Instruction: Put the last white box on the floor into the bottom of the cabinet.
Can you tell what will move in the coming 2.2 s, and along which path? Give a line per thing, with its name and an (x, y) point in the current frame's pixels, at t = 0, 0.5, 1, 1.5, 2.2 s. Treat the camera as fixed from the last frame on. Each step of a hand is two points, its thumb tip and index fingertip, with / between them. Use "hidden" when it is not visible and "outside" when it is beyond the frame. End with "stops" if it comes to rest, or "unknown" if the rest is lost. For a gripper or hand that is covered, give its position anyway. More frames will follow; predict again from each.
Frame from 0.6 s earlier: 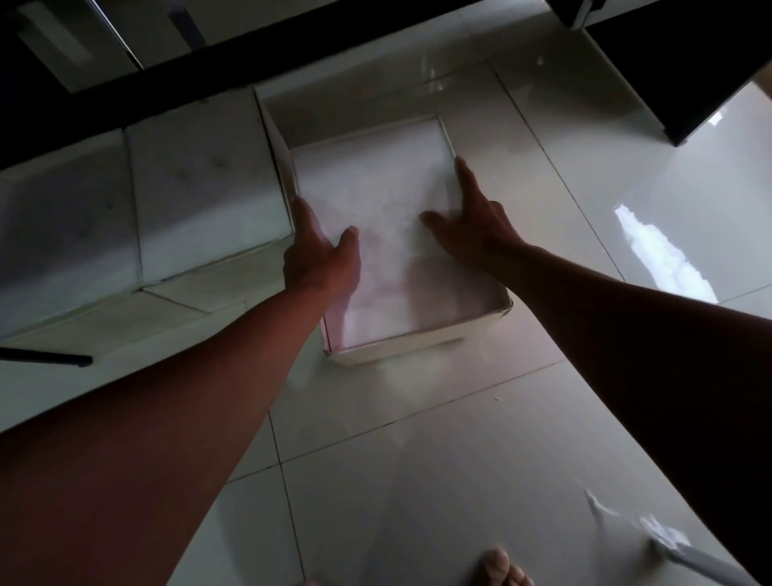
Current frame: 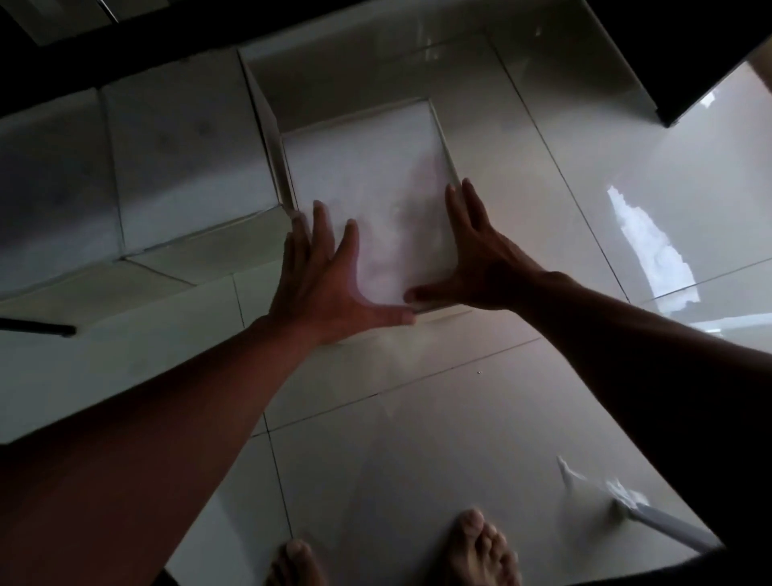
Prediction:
white box: (376, 208) (372, 185) (348, 116) (333, 99) (324, 97)
left hand: (418, 317)/(351, 215) (387, 290)/(351, 198) (356, 207)/(331, 181) (342, 187)/(320, 166) (334, 165)/(322, 130)
right hand: (409, 297)/(453, 183) (414, 279)/(431, 192) (379, 193)/(424, 131) (369, 173)/(399, 111) (361, 157)/(405, 96)

